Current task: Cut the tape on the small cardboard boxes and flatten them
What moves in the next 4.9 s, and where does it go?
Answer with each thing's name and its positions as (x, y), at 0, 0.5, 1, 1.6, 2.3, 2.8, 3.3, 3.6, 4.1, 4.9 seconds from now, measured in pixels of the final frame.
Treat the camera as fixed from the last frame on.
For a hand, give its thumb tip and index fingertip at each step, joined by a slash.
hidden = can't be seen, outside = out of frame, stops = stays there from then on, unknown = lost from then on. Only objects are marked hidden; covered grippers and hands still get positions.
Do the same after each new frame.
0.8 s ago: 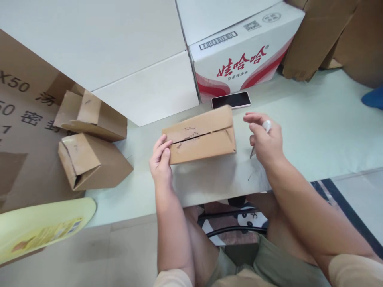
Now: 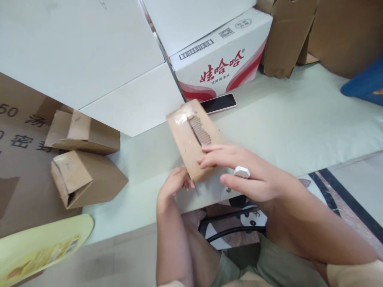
small brown cardboard box: (195, 139) (193, 168) (209, 172) (206, 173) (208, 171) (185, 171) (187, 152) (193, 143) (196, 136) (196, 133)
white utility knife: (239, 174) (241, 187) (232, 180) (223, 174) (240, 153) (228, 155) (227, 149) (232, 141) (238, 139) (235, 141)
left hand: (193, 164)/(195, 173) (177, 158)/(168, 143) (183, 163)/(181, 151) stops
right hand: (215, 180)/(197, 174) (217, 187)/(210, 190) unknown

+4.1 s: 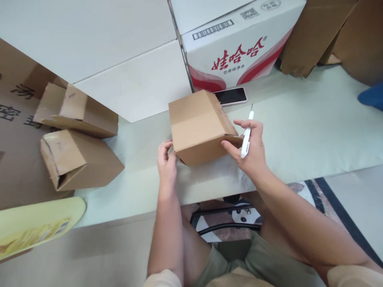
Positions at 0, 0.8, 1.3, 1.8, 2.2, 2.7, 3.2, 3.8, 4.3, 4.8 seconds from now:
small brown cardboard box: (202, 128) (202, 125) (205, 123) (201, 123) (201, 125) (204, 126) (208, 126) (190, 121) (198, 125) (200, 125)
white utility knife: (247, 136) (244, 137) (247, 134) (242, 135) (243, 136) (247, 134) (247, 134) (269, 131) (236, 174) (227, 184)
right hand: (223, 143)/(240, 128) (225, 141)/(233, 130) (229, 135)/(238, 127) (225, 138)/(234, 128) (226, 138)/(234, 128) (231, 134)/(239, 127) (233, 131)/(239, 128) (256, 129)/(257, 124) (225, 182)/(215, 158) (215, 178)/(205, 169)

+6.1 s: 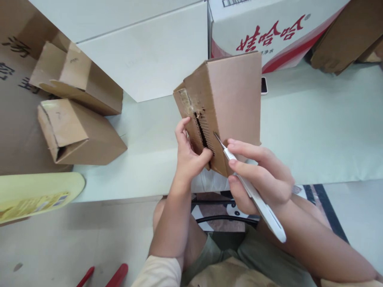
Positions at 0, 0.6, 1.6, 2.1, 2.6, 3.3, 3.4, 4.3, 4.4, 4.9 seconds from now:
small brown cardboard box: (222, 110) (222, 111) (207, 116) (208, 116) (209, 115) (205, 117) (205, 117) (204, 118) stops
white utility knife: (251, 190) (252, 193) (265, 129) (260, 131) (261, 128) (262, 124) (261, 124) (259, 126) (258, 126) (255, 128)
right hand: (233, 175)/(225, 171) (232, 178)/(224, 176) (247, 131)/(248, 125) (243, 131)/(247, 123) unknown

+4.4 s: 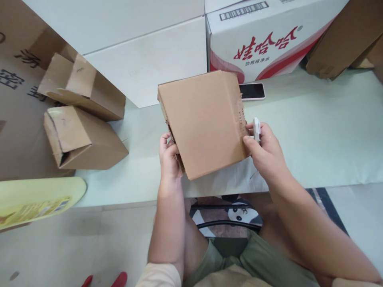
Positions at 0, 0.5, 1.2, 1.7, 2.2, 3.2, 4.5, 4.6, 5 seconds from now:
white utility knife: (256, 131) (254, 133) (248, 134) (247, 135) stops
right hand: (243, 138)/(244, 131) (240, 139)/(242, 132) (237, 141)/(239, 133) (237, 141)/(238, 134) stops

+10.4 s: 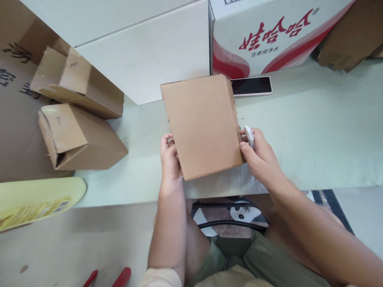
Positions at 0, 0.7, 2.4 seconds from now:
small brown cardboard box: (203, 126) (203, 126) (211, 119)
white utility knife: (250, 137) (249, 138) (273, 137)
left hand: (183, 142)/(173, 136) (183, 142)/(173, 136) (187, 136)/(173, 132)
right hand: (239, 144)/(238, 136) (239, 144)/(238, 136) (251, 136)/(258, 131)

